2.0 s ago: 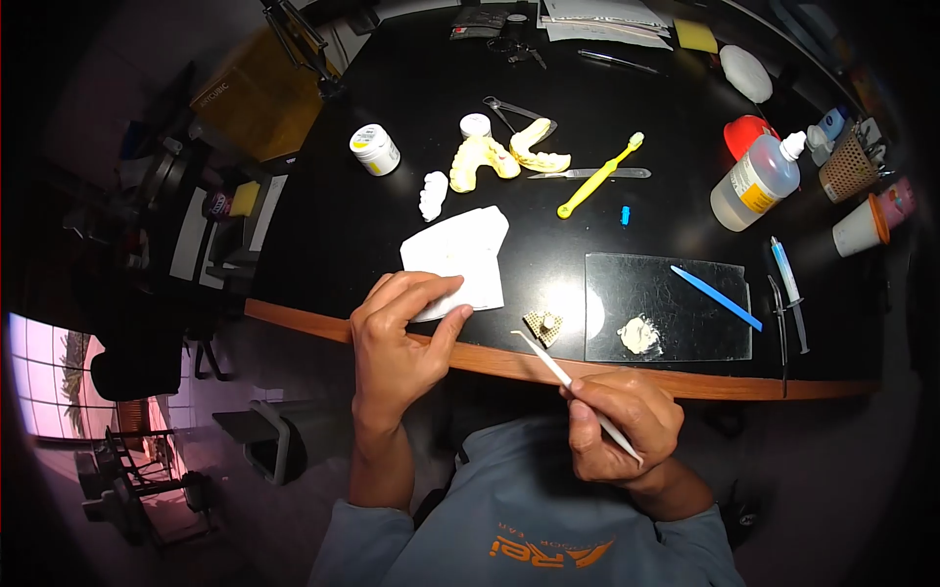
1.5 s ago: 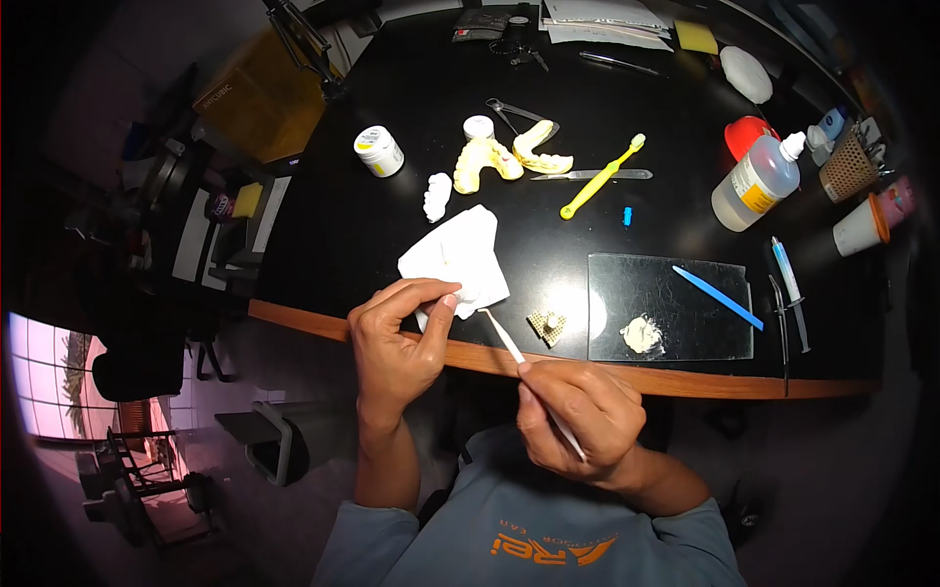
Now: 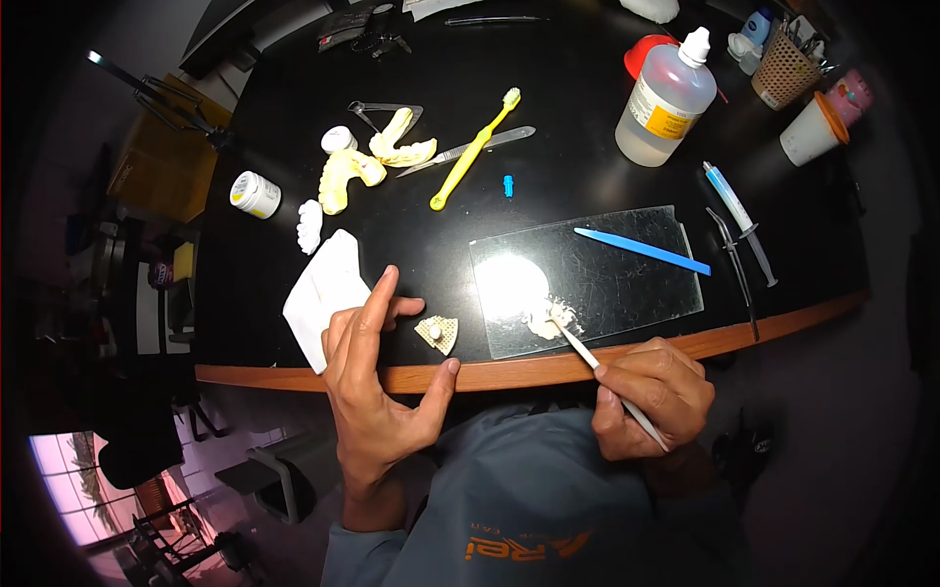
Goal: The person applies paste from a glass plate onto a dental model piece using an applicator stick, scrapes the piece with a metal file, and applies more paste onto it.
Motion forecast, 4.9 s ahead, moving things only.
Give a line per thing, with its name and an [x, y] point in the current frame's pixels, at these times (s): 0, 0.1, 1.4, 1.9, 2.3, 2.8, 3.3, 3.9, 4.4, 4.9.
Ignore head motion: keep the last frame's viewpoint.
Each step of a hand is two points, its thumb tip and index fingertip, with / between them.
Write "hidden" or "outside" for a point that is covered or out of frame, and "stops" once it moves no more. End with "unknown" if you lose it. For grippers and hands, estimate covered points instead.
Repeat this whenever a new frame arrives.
white applicator stick: [608, 379] [603, 377] [559, 387] [553, 391] [561, 390] [602, 370] [571, 392] [552, 392] stops
small cream dental model piece: [438, 333] [438, 333] [492, 331] stops
left hand: [439, 362]/[392, 269] [442, 360]/[399, 268] [503, 363]/[429, 248] [504, 368]/[425, 253] [506, 369]/[427, 253] [498, 362]/[430, 261] stops
right hand: [605, 384]/[600, 371] [602, 376]/[594, 360] [553, 399]/[554, 380] [547, 400]/[545, 385] [558, 398]/[556, 386] [598, 374]/[592, 355] [564, 399]/[563, 382] [544, 402]/[541, 385] stops

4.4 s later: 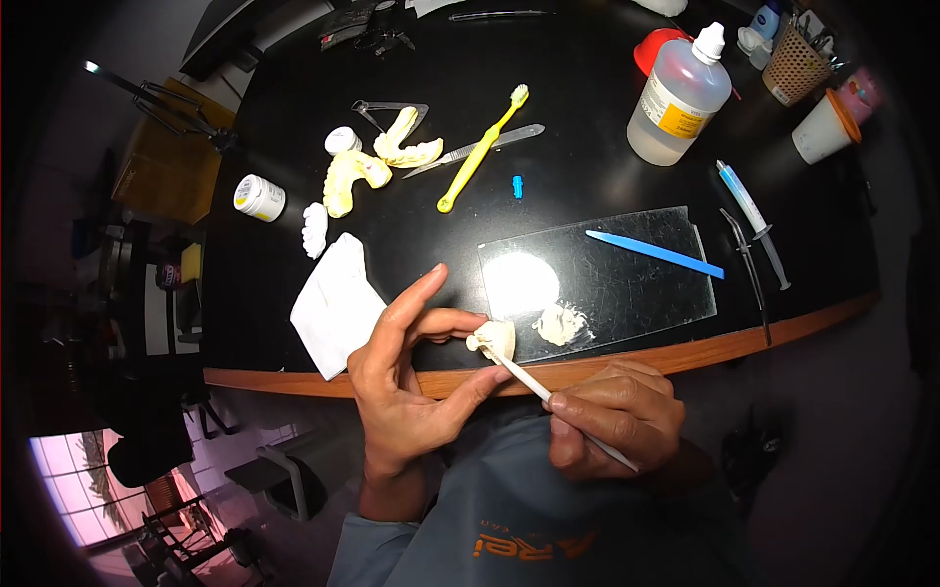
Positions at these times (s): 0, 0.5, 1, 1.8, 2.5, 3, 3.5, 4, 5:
white applicator stick: [561, 406] [561, 409] [561, 409] [561, 406] [561, 405] [578, 406] [606, 383] [558, 406] [555, 407]
right hand: [551, 414]/[549, 400] [555, 418]/[549, 403] [554, 419]/[552, 404] [550, 419]/[549, 400] [550, 418]/[549, 400] [575, 415]/[575, 401] [598, 389]/[592, 372] [552, 415]/[549, 401] [550, 416]/[546, 403]

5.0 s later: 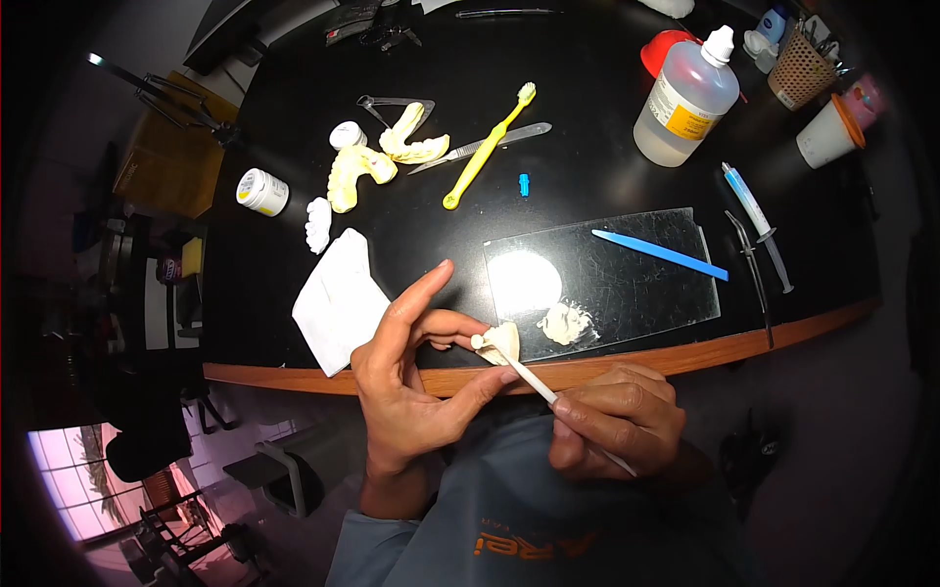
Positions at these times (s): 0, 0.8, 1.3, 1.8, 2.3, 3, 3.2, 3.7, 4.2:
white applicator stick: [561, 406] [561, 406] [561, 405] [571, 410] [567, 410] [567, 409] [568, 409] [617, 388] [583, 406]
right hand: [555, 416]/[553, 402] [551, 415]/[549, 402] [550, 415]/[550, 397] [561, 415]/[560, 402] [556, 416]/[557, 400] [560, 416]/[559, 402] [561, 414]/[560, 400] [608, 389]/[606, 373] [575, 408]/[577, 396]

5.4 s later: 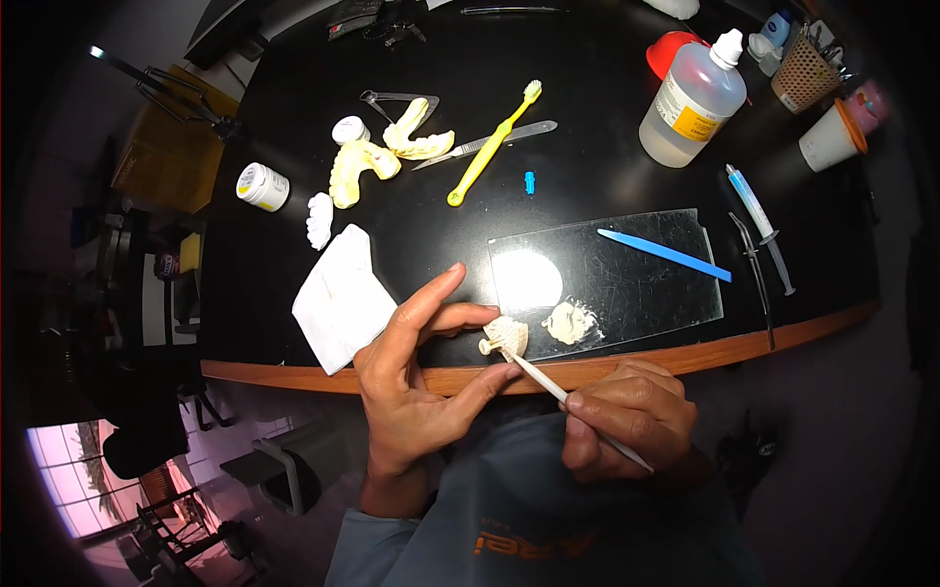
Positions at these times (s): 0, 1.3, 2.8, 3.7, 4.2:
white applicator stick: [577, 408] [573, 408] [573, 409] [575, 415] [633, 384]
right hand: [571, 412]/[568, 401] [566, 413]/[566, 400] [568, 413]/[567, 405] [565, 419]/[565, 412] [627, 387]/[628, 366]

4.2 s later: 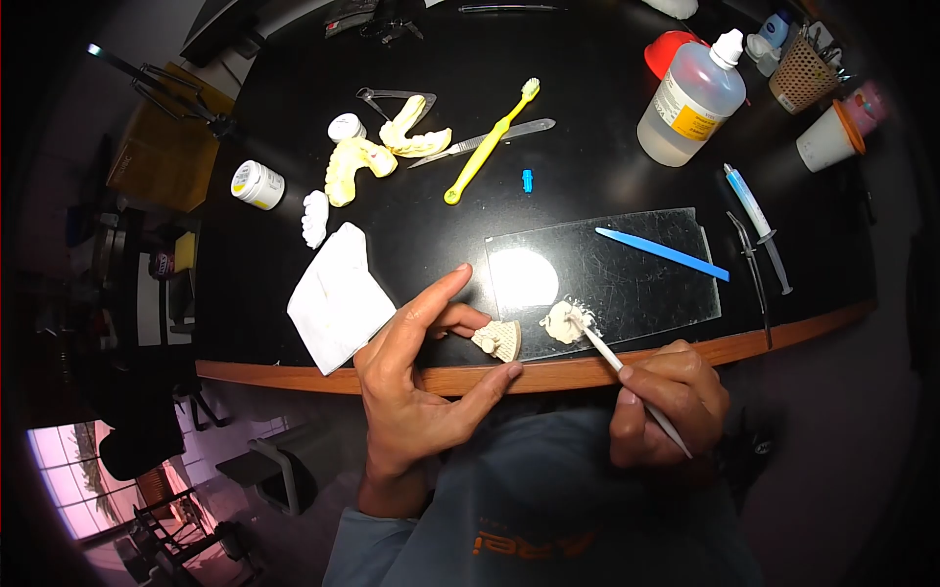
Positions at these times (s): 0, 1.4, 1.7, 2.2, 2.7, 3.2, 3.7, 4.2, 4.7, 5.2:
white applicator stick: [632, 383] [575, 407] [575, 406] [576, 405] [575, 402] [608, 391] [624, 386] [624, 383] [600, 400] [565, 402]
right hand: [625, 387]/[627, 365] [569, 410]/[563, 407] [568, 410]/[563, 406] [564, 411]/[563, 402] [564, 408]/[562, 398] [602, 397]/[604, 384] [612, 390]/[612, 373] [618, 386]/[613, 371] [591, 404]/[594, 391] [558, 410]/[557, 396]

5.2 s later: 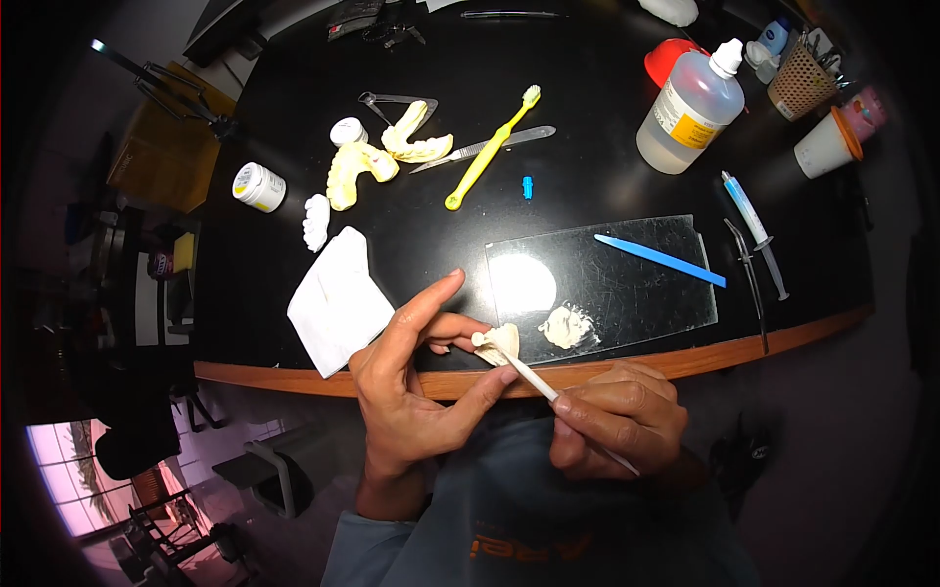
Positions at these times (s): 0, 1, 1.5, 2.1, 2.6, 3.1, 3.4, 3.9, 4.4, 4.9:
white applicator stick: [564, 406] [566, 405] [564, 407] [565, 406] [565, 403] [576, 408] [572, 408] [623, 388] [614, 391] [574, 407]
right hand: [557, 414]/[556, 400] [554, 413]/[554, 400] [552, 415]/[552, 403] [550, 414]/[552, 398] [550, 412]/[552, 395] [562, 411]/[564, 399] [560, 413]/[560, 399] [618, 396]/[618, 378] [608, 395]/[604, 380] [566, 412]/[566, 397]

